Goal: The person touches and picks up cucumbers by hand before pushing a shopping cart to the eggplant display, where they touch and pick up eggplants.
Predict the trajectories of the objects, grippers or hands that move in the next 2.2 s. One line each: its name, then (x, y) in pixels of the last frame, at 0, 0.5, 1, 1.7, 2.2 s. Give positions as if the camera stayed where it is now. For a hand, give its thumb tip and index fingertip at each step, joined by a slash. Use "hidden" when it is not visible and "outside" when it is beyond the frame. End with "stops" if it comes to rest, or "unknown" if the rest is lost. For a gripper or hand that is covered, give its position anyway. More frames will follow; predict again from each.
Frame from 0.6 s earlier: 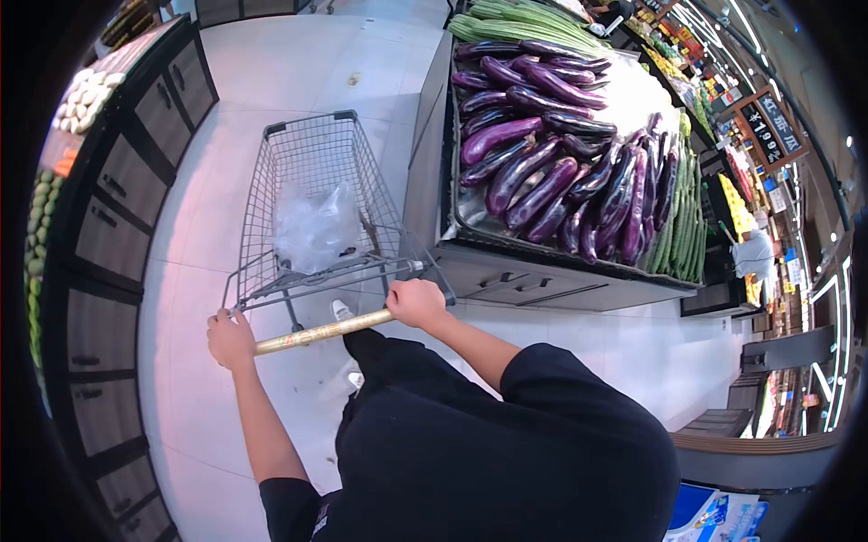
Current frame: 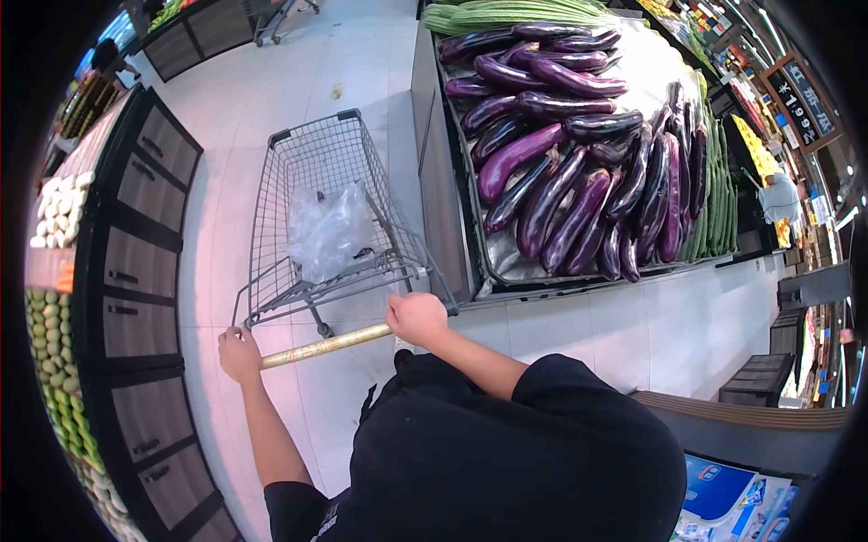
metal shopping cart with gold handle: (330, 233) (325, 194) (318, 156) (312, 105) (334, 95)
left hand: (242, 330)/(237, 334) (232, 284)/(230, 290) (231, 221)/(227, 223) (344, 155)/(339, 154) (345, 143)/(333, 142)
right hand: (389, 309)/(399, 310) (376, 262)/(385, 264) (363, 207)/(368, 209) (361, 160)/(367, 152) (390, 138)/(410, 113)

